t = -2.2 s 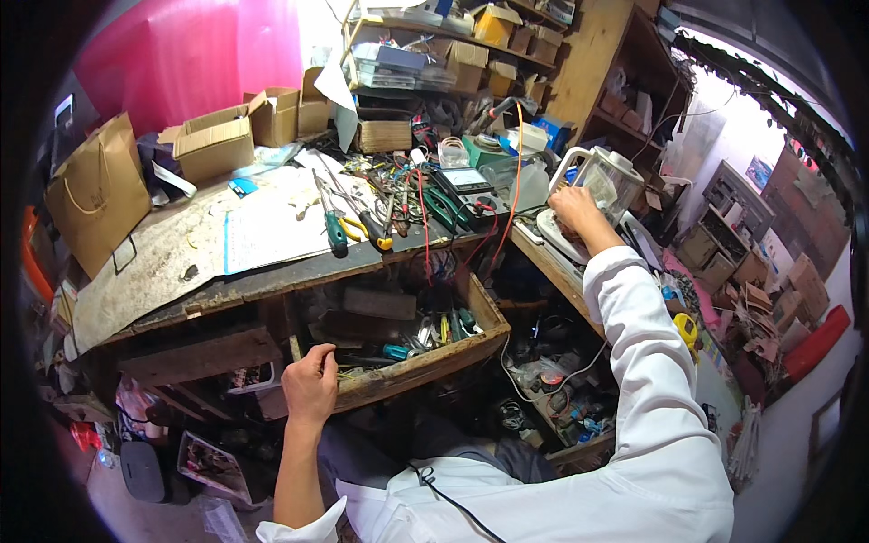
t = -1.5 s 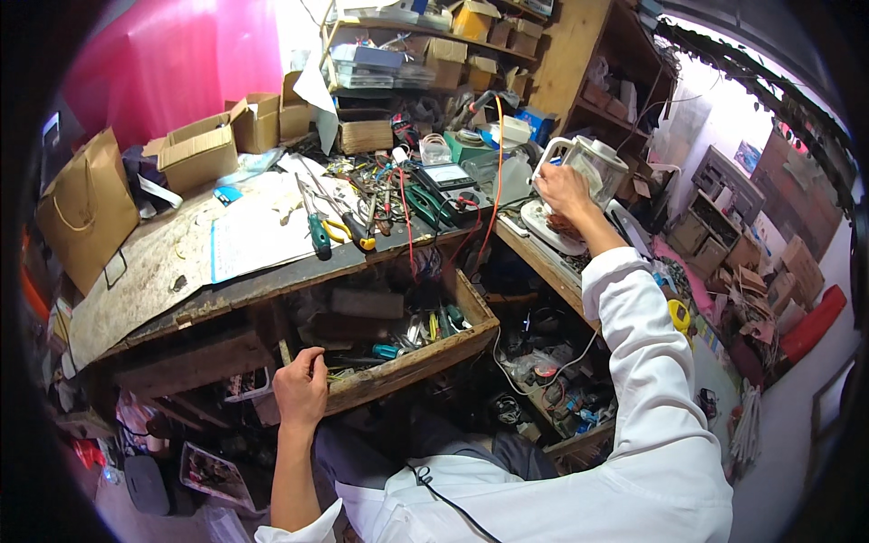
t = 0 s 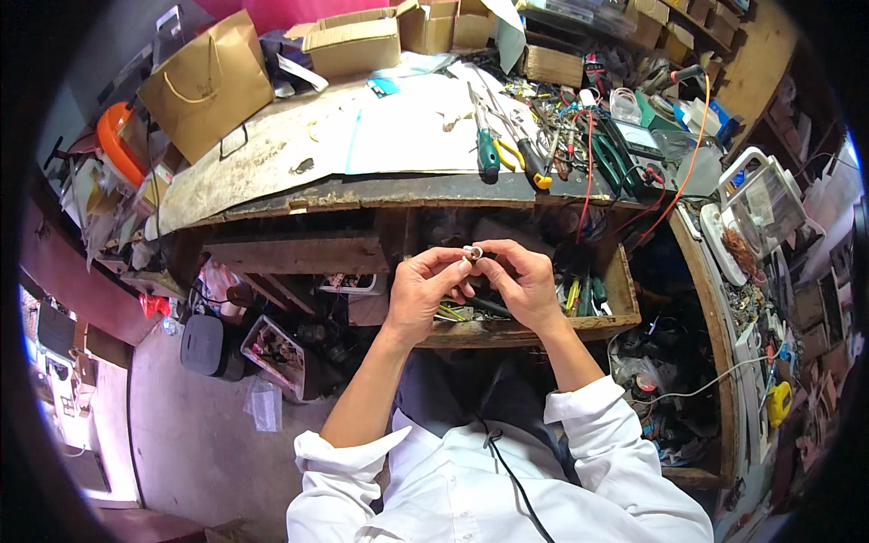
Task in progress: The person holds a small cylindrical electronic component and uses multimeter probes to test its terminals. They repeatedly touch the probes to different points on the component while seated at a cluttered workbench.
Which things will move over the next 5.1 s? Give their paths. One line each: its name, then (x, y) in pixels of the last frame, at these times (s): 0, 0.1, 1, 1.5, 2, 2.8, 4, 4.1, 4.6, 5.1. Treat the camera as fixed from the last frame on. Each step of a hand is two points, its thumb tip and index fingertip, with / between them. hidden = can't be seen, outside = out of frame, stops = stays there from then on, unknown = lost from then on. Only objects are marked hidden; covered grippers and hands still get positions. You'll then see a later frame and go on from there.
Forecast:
small white opened earbud component: (472, 254) (472, 255) (473, 264) (473, 264) (475, 268) (474, 270) (469, 272) (470, 271) stops
right hand: (481, 262)/(480, 247) (482, 261)/(478, 249) (485, 267)/(471, 253) (485, 267)/(477, 258) (482, 275)/(478, 251) (482, 274)/(479, 257) (480, 279)/(480, 265) (482, 273)/(480, 262) (487, 267)/(484, 259) (485, 271)/(487, 253)

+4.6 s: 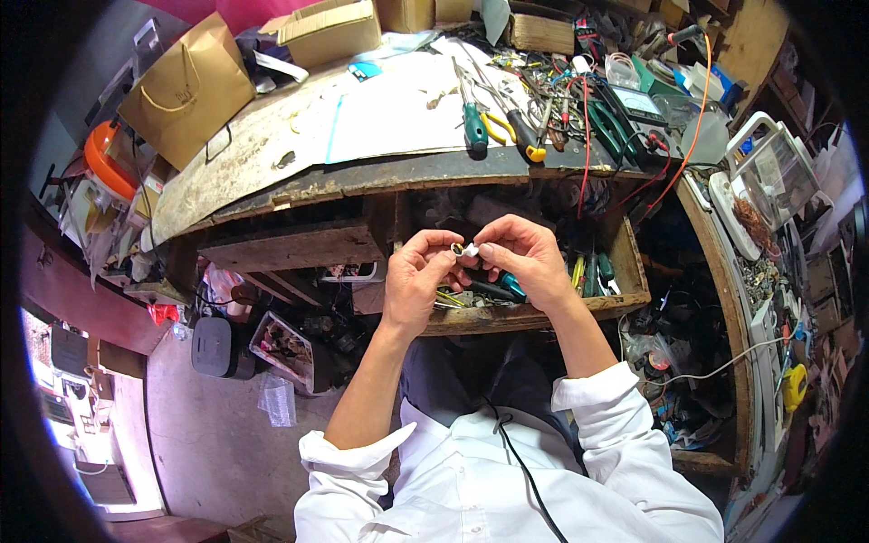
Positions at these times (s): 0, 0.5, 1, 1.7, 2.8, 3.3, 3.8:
left hand: (451, 252)/(461, 240) (466, 261)/(459, 230) (467, 261)/(455, 227) (469, 264)/(456, 231) (460, 250)/(454, 228) (464, 256)/(457, 229) (467, 260)/(457, 229)

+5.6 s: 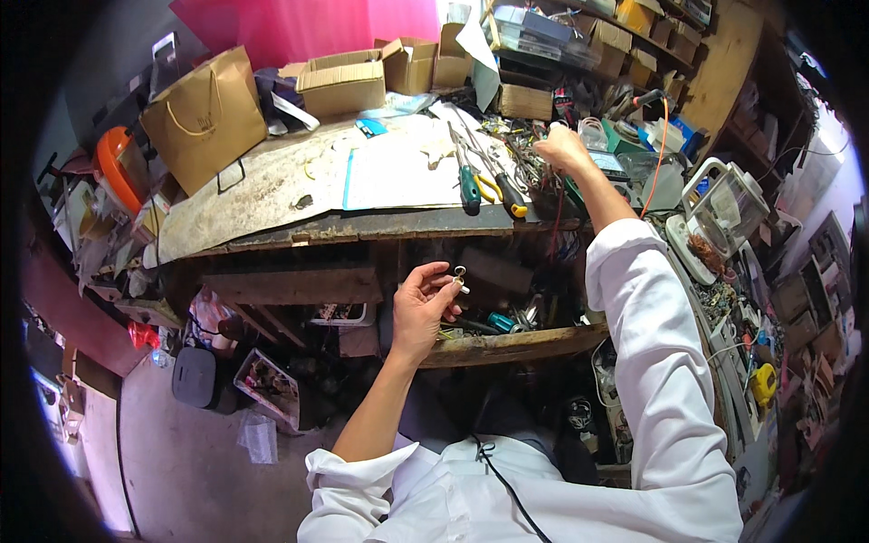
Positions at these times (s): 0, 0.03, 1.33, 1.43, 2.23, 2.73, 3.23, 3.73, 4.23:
right hand: (542, 147)/(551, 149) (544, 148)/(553, 148) (538, 248)/(527, 250) (534, 253)/(526, 250) (515, 263)/(509, 261) (509, 266)/(504, 265) (507, 269)/(502, 266) (500, 272)/(496, 272) (498, 273)/(495, 273)

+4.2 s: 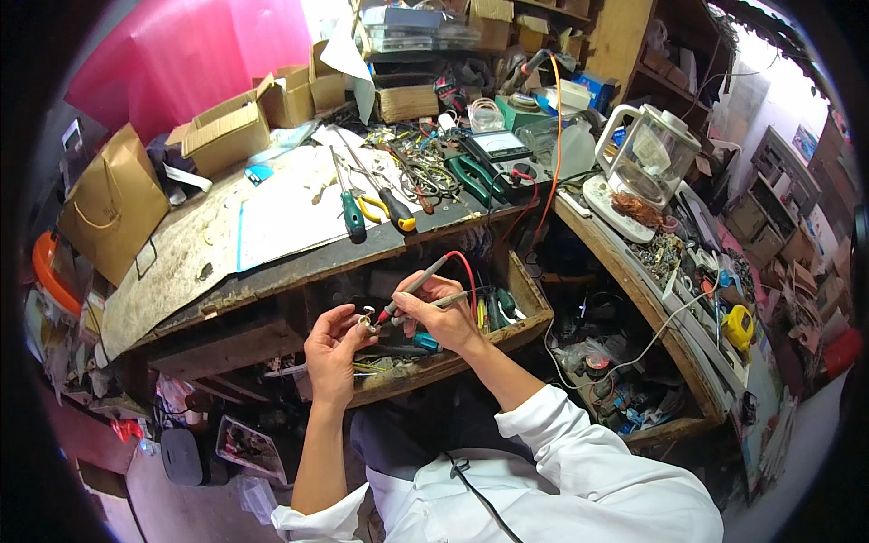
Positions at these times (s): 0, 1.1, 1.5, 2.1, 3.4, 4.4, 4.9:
small white opened earbud component: (368, 319) (373, 318) (374, 320) (369, 321) (370, 325) (381, 328) (384, 330)
left hand: (361, 322)/(354, 307) (367, 323)/(360, 305) (367, 324)/(360, 306) (365, 325)/(358, 307) (359, 322)/(361, 308) (370, 325)/(377, 321) (377, 331)/(381, 320)
right hand: (398, 298)/(397, 298) (405, 293)/(402, 292) (405, 293)/(402, 293) (403, 295)/(399, 295) (391, 307)/(381, 302) (390, 324)/(378, 314) (387, 326)/(386, 317)

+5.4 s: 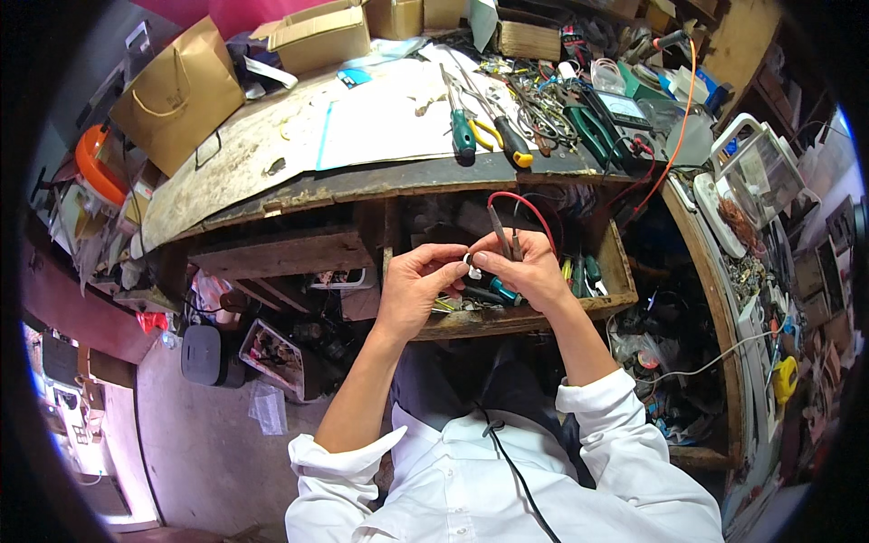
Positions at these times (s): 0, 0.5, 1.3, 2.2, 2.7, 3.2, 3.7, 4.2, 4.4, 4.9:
pair of red and black multimeter probes: (506, 238) (501, 239) (496, 254) (495, 248) (490, 248) (487, 245) (496, 244) stops
right hand: (478, 258)/(476, 255) (476, 264)/(473, 257) (474, 264)/(475, 251) (474, 268)/(472, 259) (476, 268)/(475, 257) (466, 276)/(469, 242) (472, 273)/(480, 258) stops

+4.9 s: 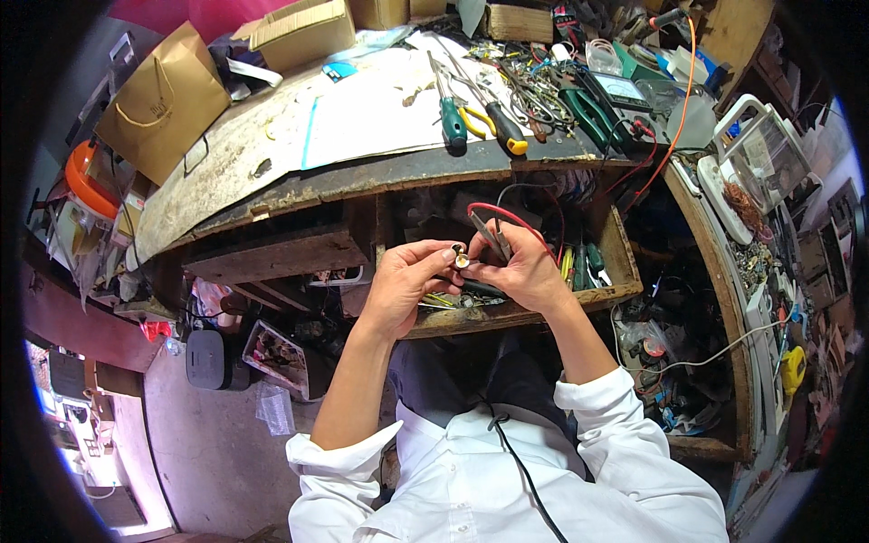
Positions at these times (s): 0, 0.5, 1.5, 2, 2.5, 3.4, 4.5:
small white opened earbud component: (460, 258) (460, 254) (464, 246) (462, 248) (462, 248) (461, 248) (456, 240)
pair of red and black multimeter probes: (494, 238) (498, 235) (512, 226) (509, 226) (507, 227) (506, 225) (536, 230)
right hand: (470, 270)/(477, 256) (470, 267)/(476, 254) (477, 244)/(481, 237) (477, 245)/(480, 237) (477, 247)/(478, 236) (480, 242)/(479, 232) (543, 199)/(523, 221)

